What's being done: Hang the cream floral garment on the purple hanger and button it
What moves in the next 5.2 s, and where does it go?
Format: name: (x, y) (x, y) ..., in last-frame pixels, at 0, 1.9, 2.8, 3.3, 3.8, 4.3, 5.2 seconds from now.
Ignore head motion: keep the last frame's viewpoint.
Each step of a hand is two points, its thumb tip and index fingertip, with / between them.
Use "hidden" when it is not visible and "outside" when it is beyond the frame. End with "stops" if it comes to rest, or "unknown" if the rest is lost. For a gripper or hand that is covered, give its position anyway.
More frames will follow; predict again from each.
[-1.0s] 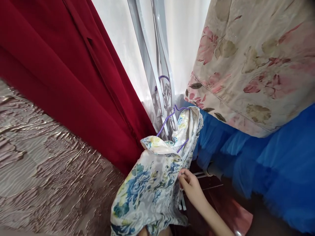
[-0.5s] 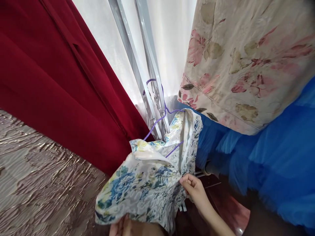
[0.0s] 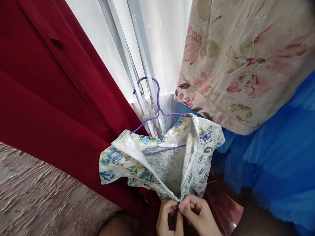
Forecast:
cream garment with blue floral print: (165, 161) (159, 159) (162, 163) (162, 169) (158, 166) (174, 162) (204, 197)
right hand: (180, 204)/(184, 215) (164, 144)/(163, 150) (167, 158)/(171, 164) (153, 144)/(156, 150) (167, 167)/(174, 173) (185, 201)/(190, 206) outside/(198, 225)

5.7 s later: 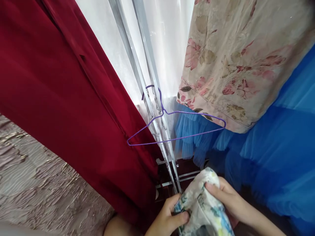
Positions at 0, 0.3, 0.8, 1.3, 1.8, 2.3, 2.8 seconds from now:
cream garment with blue floral print: (203, 206) (193, 195) (165, 180) (167, 176) (167, 185) (176, 177) (179, 166)
purple wire hanger: (166, 121) (166, 121) (166, 121) (166, 121) (165, 125) (166, 121) (163, 114)
left hand: (186, 215)/(188, 203) (161, 200)/(160, 210) (124, 181)/(122, 187) (118, 167)/(119, 170) (121, 146)/(119, 150) (138, 148)/(134, 155) (144, 153)/(139, 161)
right hand: (204, 185)/(198, 195) (211, 162)/(202, 161) (183, 143)/(180, 146) (188, 149)/(186, 154) (187, 158)/(189, 167) (207, 148)/(201, 147) (201, 120)/(201, 124)

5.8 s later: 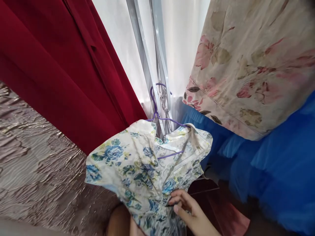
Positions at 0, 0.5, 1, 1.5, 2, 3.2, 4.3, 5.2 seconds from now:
cream garment with blue floral print: (150, 174) (156, 170) (155, 164) (157, 162) (159, 161) (162, 157) (156, 164) (162, 167)
right hand: (175, 205)/(171, 198) (171, 192)/(173, 196) (175, 205)/(182, 214) (185, 211)/(188, 226) (174, 211)/(176, 211) (180, 205)/(183, 213) (159, 132)/(158, 142) (165, 155)/(170, 163)

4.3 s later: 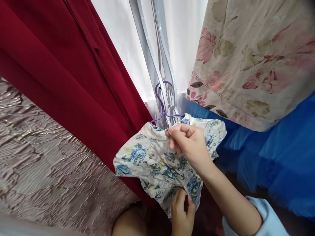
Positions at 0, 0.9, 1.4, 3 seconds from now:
cream garment with blue floral print: (165, 161) (173, 162) (175, 175) (177, 182)
left hand: (187, 198)/(191, 201) (143, 124)/(144, 123) (130, 163)/(131, 164) (96, 211)/(100, 204)
right hand: (168, 129)/(168, 139) (174, 151)/(180, 159) (203, 208)/(207, 215) (198, 134)/(199, 139)

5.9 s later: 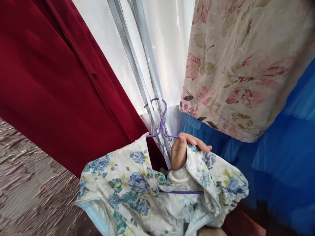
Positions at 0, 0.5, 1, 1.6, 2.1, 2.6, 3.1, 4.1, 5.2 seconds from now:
cream garment with blue floral print: (160, 193) (171, 186) (158, 184) (171, 171) (167, 168) (169, 170) (166, 180) (166, 176) (219, 191)

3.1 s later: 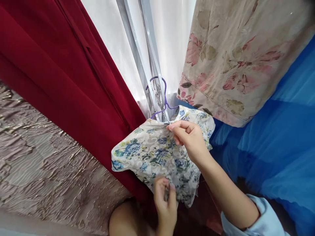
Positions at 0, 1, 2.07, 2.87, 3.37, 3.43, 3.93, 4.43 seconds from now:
cream garment with blue floral print: (162, 154) (162, 152) (207, 167) (192, 188) (198, 164) (191, 163) (165, 159) (174, 168)
purple wire hanger: (165, 106) (165, 106) (165, 106) (165, 106) (165, 106) (165, 106) (165, 106) (171, 116)
left hand: (171, 184)/(169, 181) (109, 119)/(116, 124) (195, 150)/(198, 154) (191, 195)/(190, 181) (142, 165)/(145, 171) (134, 161)/(139, 164) (114, 134)/(119, 133) (138, 126)/(139, 124)
right hand: (170, 126)/(168, 131) (178, 164)/(183, 169) (206, 179)/(212, 187) (200, 162)/(191, 161) (242, 121)/(229, 126) (230, 122)/(219, 125) (198, 127)/(191, 140) (196, 156)/(189, 136)

